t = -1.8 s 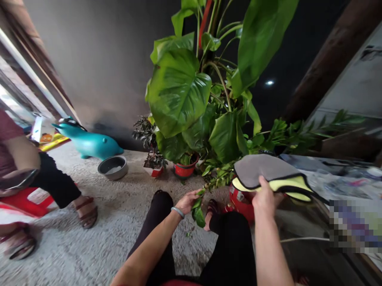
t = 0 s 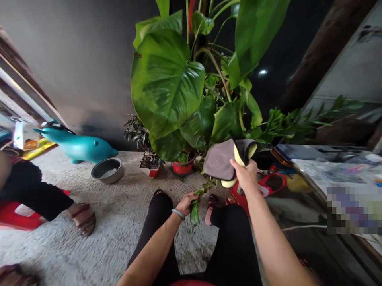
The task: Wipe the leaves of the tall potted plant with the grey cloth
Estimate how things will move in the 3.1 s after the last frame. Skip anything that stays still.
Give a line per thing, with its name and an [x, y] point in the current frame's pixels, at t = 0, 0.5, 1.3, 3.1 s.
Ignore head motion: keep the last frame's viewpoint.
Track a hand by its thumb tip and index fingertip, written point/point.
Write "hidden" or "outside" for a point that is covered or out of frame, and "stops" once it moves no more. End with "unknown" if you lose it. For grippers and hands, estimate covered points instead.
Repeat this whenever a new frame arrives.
grey and yellow cloth: [227, 160] [202, 209] [227, 235] [250, 137]
right hand: [227, 162]/[228, 162] [206, 218]/[207, 211] [234, 218]/[229, 209] [251, 146]/[255, 139]

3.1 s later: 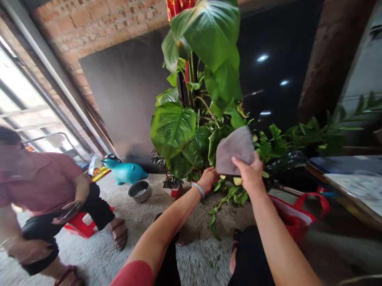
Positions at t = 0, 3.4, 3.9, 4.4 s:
grey and yellow cloth: [235, 153] hidden [280, 192] [229, 235]
left hand: [222, 169]/[218, 171] [222, 217]/[217, 218] [225, 221]/[220, 222] [178, 185]/[175, 182]

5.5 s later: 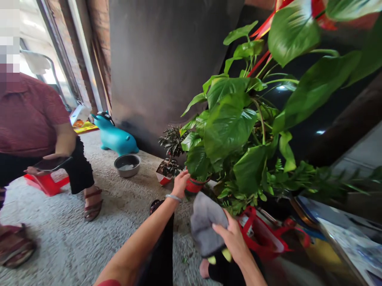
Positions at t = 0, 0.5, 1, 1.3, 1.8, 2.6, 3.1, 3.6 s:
grey and yellow cloth: [209, 226] [293, 134] [356, 132] [228, 238] [220, 193] [261, 239] [255, 223] [231, 192]
left hand: [193, 171]/[191, 171] [224, 147]/[223, 150] [220, 155]/[221, 160] [211, 154]/[211, 156] [211, 166]/[209, 168] [244, 181]/[239, 181] [232, 185]/[227, 182] unknown
right hand: [217, 222]/[216, 208] [282, 153]/[295, 136] [317, 149]/[362, 131] [244, 224]/[231, 200] [232, 199]/[225, 184] [275, 223]/[271, 212] [267, 219]/[266, 211] [241, 195]/[239, 184]

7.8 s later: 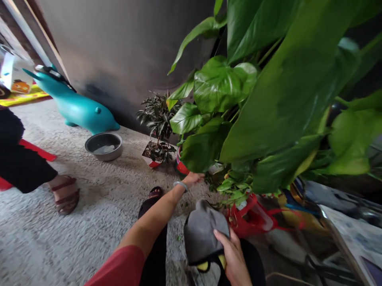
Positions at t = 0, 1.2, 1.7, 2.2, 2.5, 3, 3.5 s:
grey and yellow cloth: [205, 236] [252, 187] [209, 245] [200, 188] [241, 170] [236, 181] [195, 246]
left hand: [205, 173]/[204, 174] [200, 172]/[207, 172] [207, 173]/[207, 172] [200, 158]/[201, 158] [197, 158]/[199, 159] [194, 156]/[197, 157] [172, 151]/[174, 154]
right hand: [216, 228]/[218, 222] [252, 192]/[258, 185] [216, 243]/[221, 230] [209, 185]/[212, 180] [241, 174]/[248, 167] [238, 181]/[246, 176] [205, 230]/[206, 218]

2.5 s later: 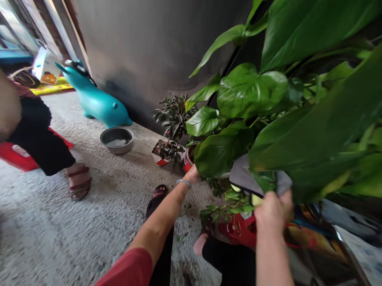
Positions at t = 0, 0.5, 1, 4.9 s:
grey and yellow cloth: [257, 178] [250, 188] [202, 248] hidden
left hand: [208, 160]/[210, 162] [206, 158]/[208, 160] [184, 152]/[186, 154] [204, 174]/[205, 174]
right hand: [257, 182]/[263, 176] [254, 189]/[261, 185] [213, 234]/[214, 222] unknown

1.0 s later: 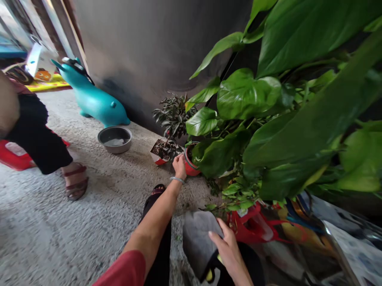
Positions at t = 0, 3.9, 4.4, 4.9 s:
grey and yellow cloth: [202, 243] hidden [282, 258] [227, 264]
left hand: [184, 151]/[185, 154] [203, 173]/[204, 173] unknown

